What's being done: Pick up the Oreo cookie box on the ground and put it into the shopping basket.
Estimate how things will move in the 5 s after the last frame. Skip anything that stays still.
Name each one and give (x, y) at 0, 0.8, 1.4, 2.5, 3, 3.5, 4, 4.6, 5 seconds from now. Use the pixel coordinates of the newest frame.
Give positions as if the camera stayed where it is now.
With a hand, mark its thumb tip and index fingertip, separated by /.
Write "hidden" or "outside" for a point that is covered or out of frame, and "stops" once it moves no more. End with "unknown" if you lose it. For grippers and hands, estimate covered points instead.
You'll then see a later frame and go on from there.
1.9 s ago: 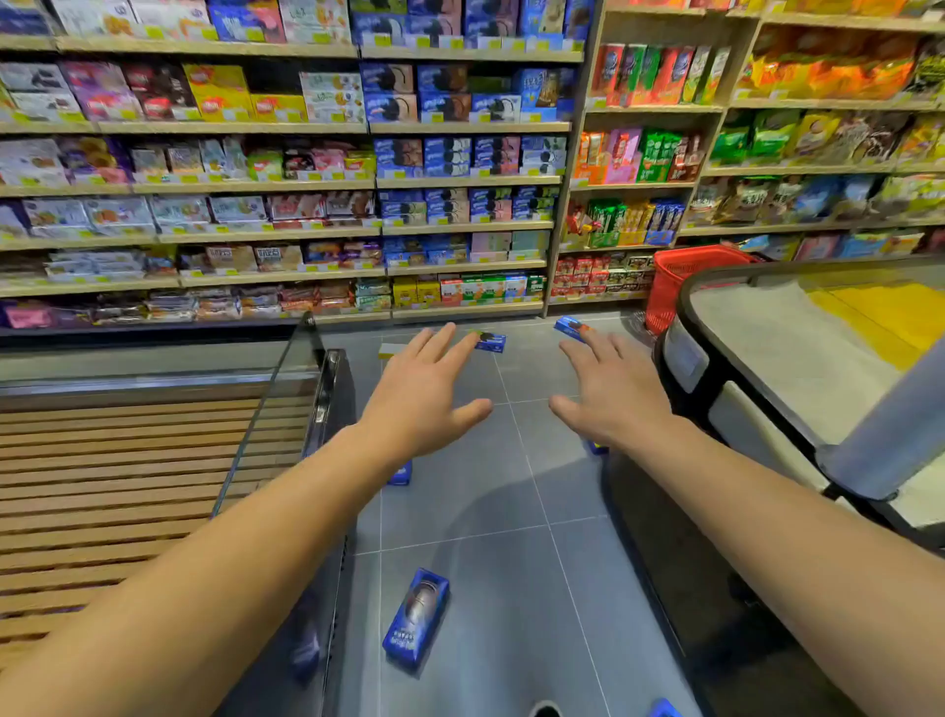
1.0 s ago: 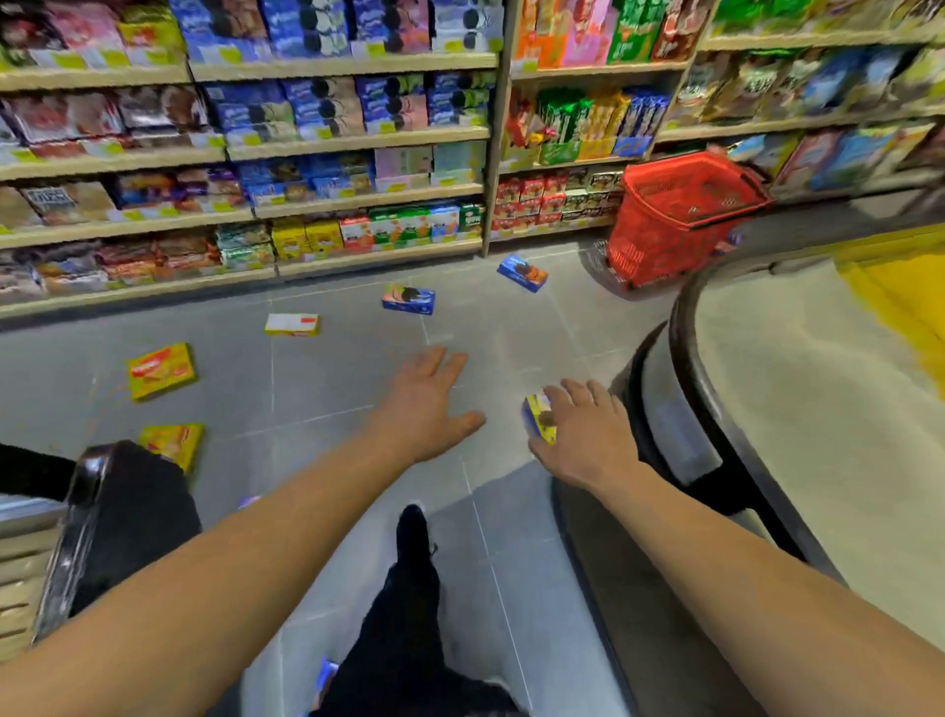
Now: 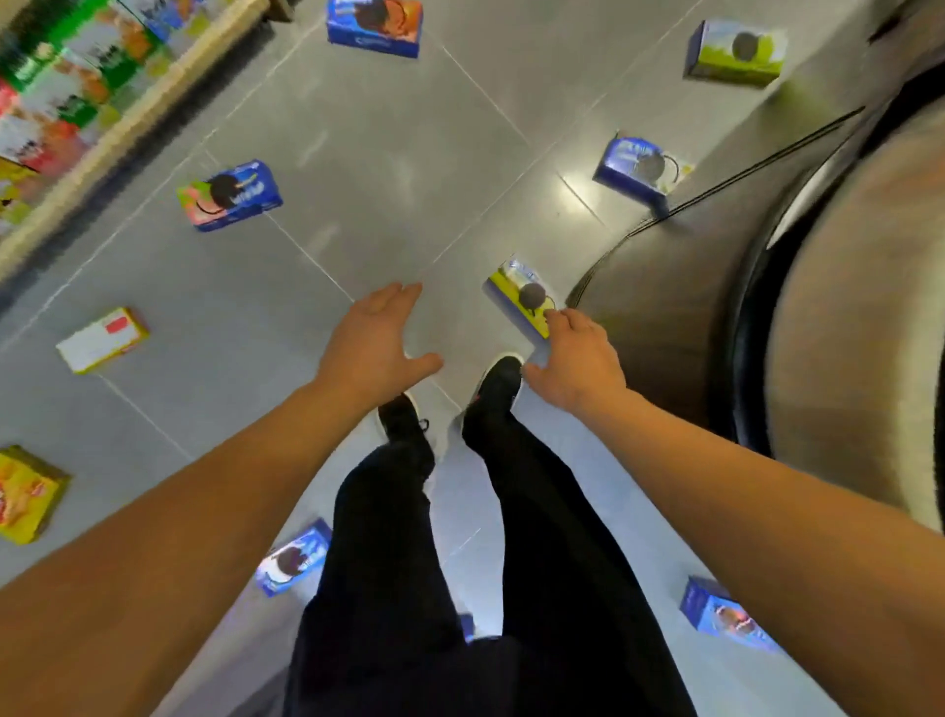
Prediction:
green and blue Oreo box: (524, 299) (521, 283) (501, 289) outside outside outside outside outside outside
left hand: (442, 356)/(413, 282) (490, 304)/(508, 260) (479, 293)/(502, 256) unknown
right hand: (527, 361)/(549, 309) (513, 309)/(548, 273) (506, 316)/(527, 273) outside outside outside outside outside outside

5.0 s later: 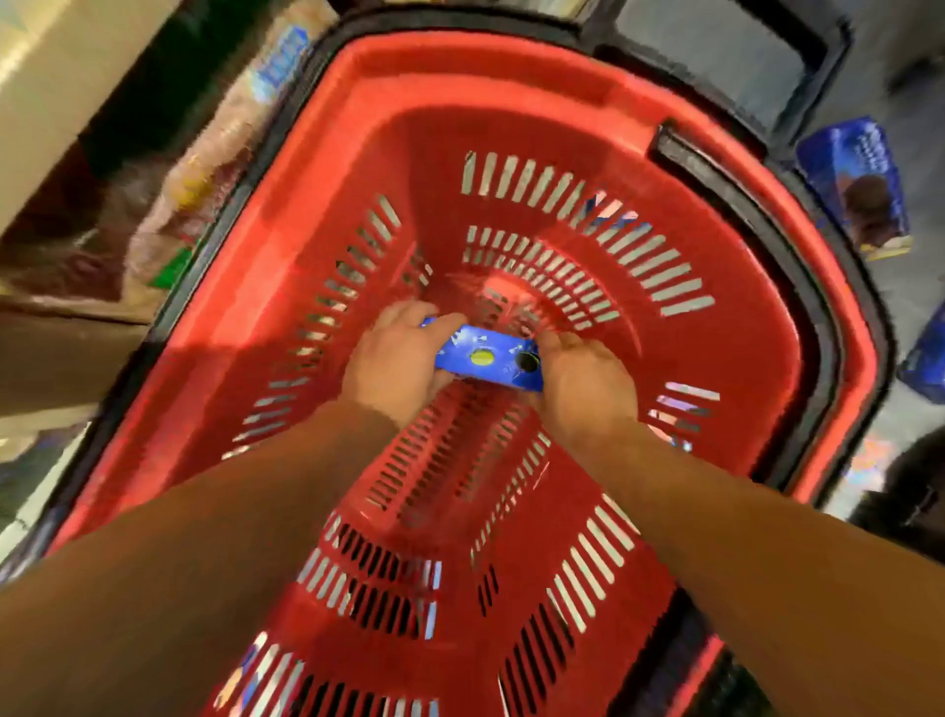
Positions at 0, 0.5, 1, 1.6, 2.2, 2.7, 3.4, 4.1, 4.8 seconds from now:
green and blue Oreo box: (486, 358) (501, 316) (507, 325) stops
left hand: (444, 386)/(454, 325) (463, 326)/(473, 289) (494, 467)/(497, 336) unknown
right hand: (533, 385)/(541, 344) (541, 345)/(545, 314) (566, 529)/(633, 420) unknown

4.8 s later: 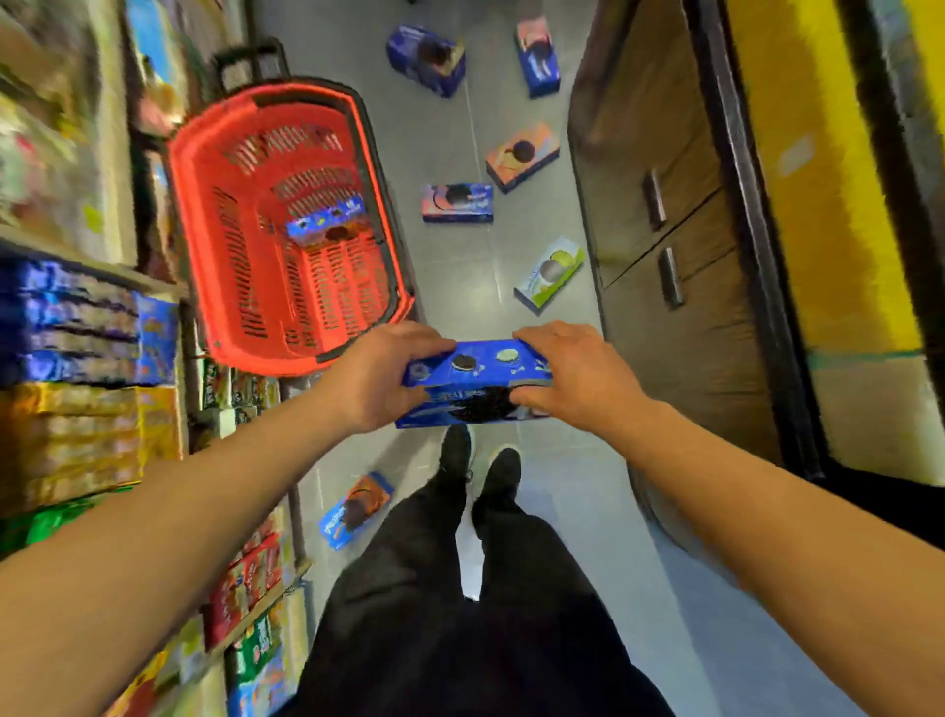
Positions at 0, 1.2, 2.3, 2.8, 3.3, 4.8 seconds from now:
blue and white Oreo box: (475, 381) (225, 183) (325, 235) stops
left hand: (439, 389)/(452, 354) (193, 208)/(189, 179) (309, 253)/(305, 237) (280, 228)/(268, 216) (286, 173)/(271, 148) (525, 288)/(512, 267)
right hand: (510, 398)/(516, 338) (247, 181)/(256, 160) (345, 235)/(337, 214) (310, 242)/(316, 215) (367, 196)/(390, 157) (555, 276)/(547, 243)

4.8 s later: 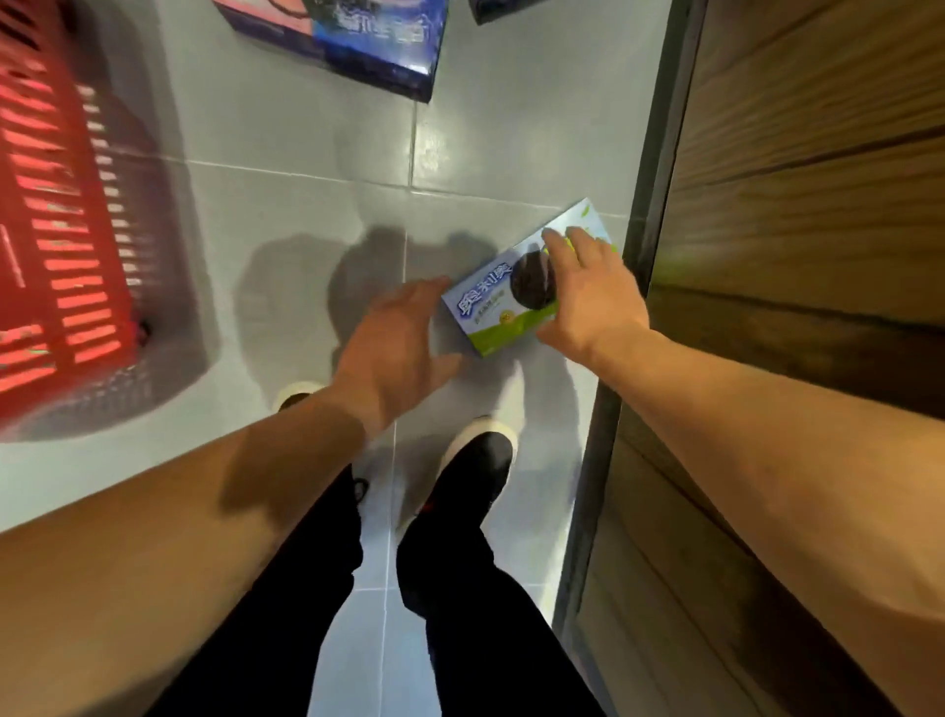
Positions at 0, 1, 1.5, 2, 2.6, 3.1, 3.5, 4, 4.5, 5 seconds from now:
green and blue Oreo box: (524, 281) (445, 313) hidden hidden hidden hidden hidden outside outside outside
left hand: (459, 361)/(443, 282) (353, 416)/(355, 231) unknown
right hand: (543, 329)/(550, 233) (488, 384)/(483, 210) unknown

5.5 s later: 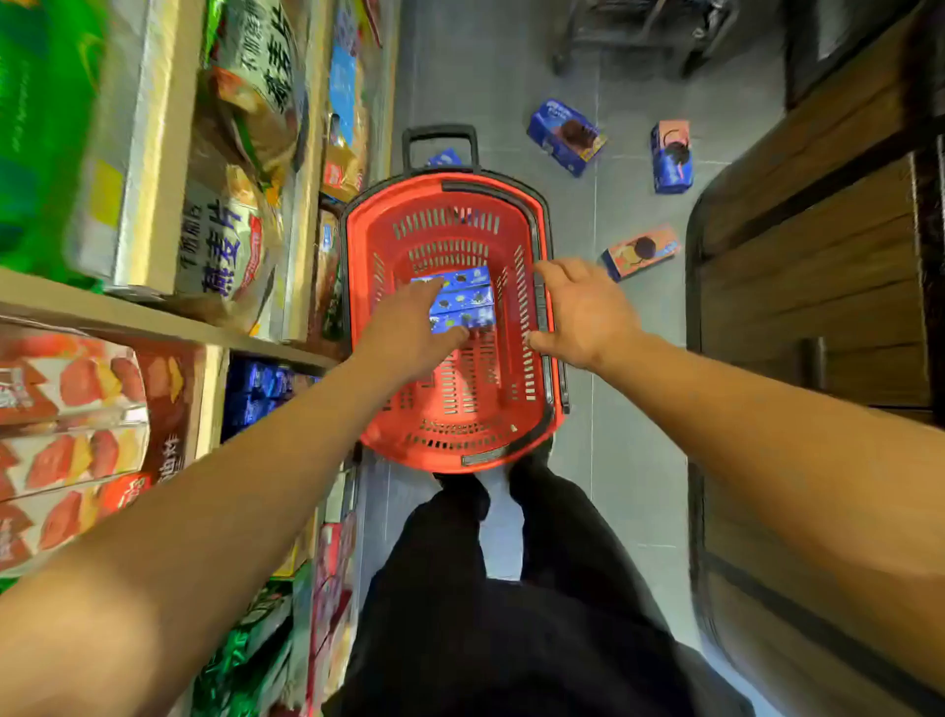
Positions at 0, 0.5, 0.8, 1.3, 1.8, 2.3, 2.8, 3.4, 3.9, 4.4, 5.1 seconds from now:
pink and blue Oreo box: (581, 280) (581, 280) (581, 280) (581, 280) (581, 280) (581, 280) (581, 280) (580, 275) (574, 281) (637, 207) (752, 90)
left hand: (468, 330)/(440, 289) (667, 328)/(628, 235) (829, 368)/(787, 262) (927, 230)/(897, 121) (834, 149)/(809, 65) (752, 161)/(729, 111) (624, 239)/(607, 195) (576, 293)/(571, 259) (565, 286)/(564, 263) (620, 227)/(618, 181) (722, 145)/(716, 36)
right hand: (525, 337)/(542, 264) (733, 356)/(764, 231) (931, 402)/outside outside (921, 170)/(939, 87) (807, 151)/(804, 106) (666, 229)/(664, 199) (593, 296)/(592, 260) (600, 304)/(591, 267) (671, 233)/(655, 181) (801, 144)/(776, 24)

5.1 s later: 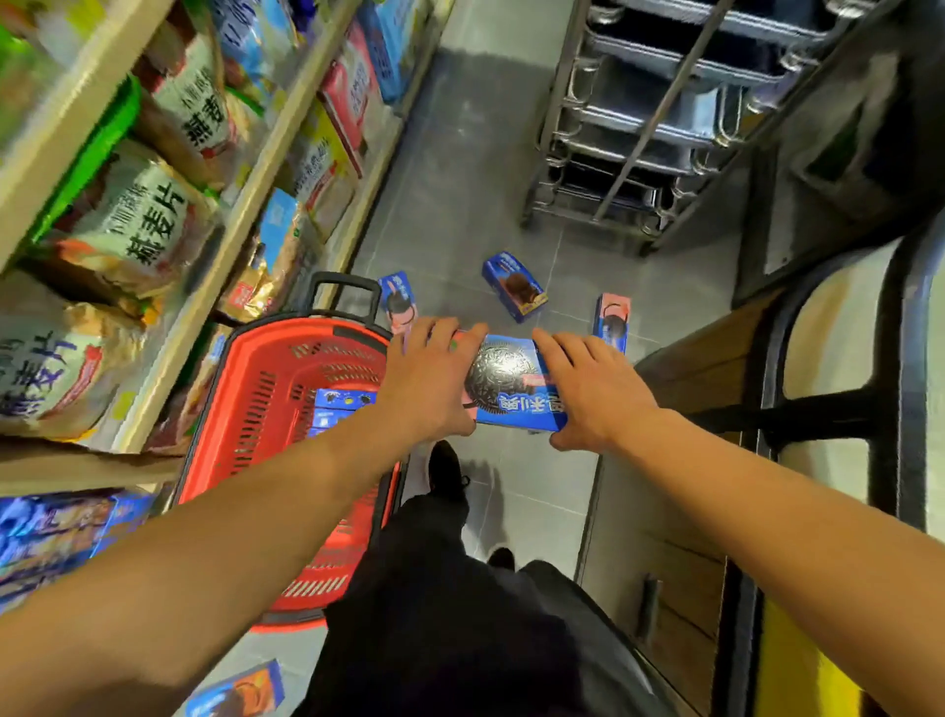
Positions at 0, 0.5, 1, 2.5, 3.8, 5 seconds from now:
pink and blue Oreo box: (505, 381) (385, 547) (230, 617) (323, 484) (335, 469) (335, 469)
left hand: (469, 424)/(481, 327) (384, 610)/(371, 541) outside/(166, 613) (299, 499)/(305, 472) (210, 564)/(214, 505) (535, 575)/(525, 495)
right hand: (547, 439)/(537, 329) (487, 553)/(425, 492) (290, 634)/(260, 563) (354, 491)/(352, 470) (292, 566)/(312, 490) (602, 618)/(634, 535)

